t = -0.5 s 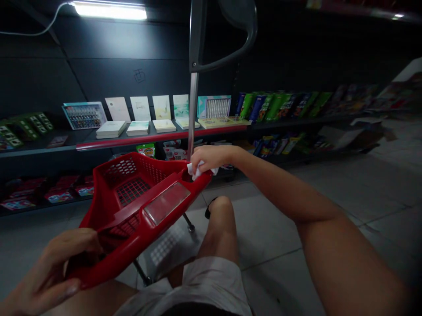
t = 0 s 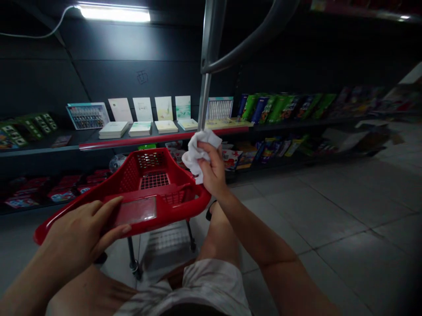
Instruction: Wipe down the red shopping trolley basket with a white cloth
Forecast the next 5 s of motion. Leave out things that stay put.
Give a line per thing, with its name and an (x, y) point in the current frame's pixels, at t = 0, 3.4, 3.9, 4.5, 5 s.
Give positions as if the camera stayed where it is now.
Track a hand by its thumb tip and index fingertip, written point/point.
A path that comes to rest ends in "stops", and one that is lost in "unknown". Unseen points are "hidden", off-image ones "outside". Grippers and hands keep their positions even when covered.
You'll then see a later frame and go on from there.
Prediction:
red shopping trolley: (142, 195) (143, 198) (131, 199) (130, 197) (137, 197)
white cloth: (199, 151) (192, 215) (165, 216) (162, 194) (157, 196)
left hand: (127, 223)/(123, 198) (163, 238)/(147, 223) (146, 237)/(122, 237) (136, 242)/(113, 250) (120, 256)/(108, 259)
right hand: (201, 156)/(197, 143) (190, 215)/(189, 207) (162, 225)/(160, 214) (164, 199)/(159, 189) (166, 208)/(155, 201)

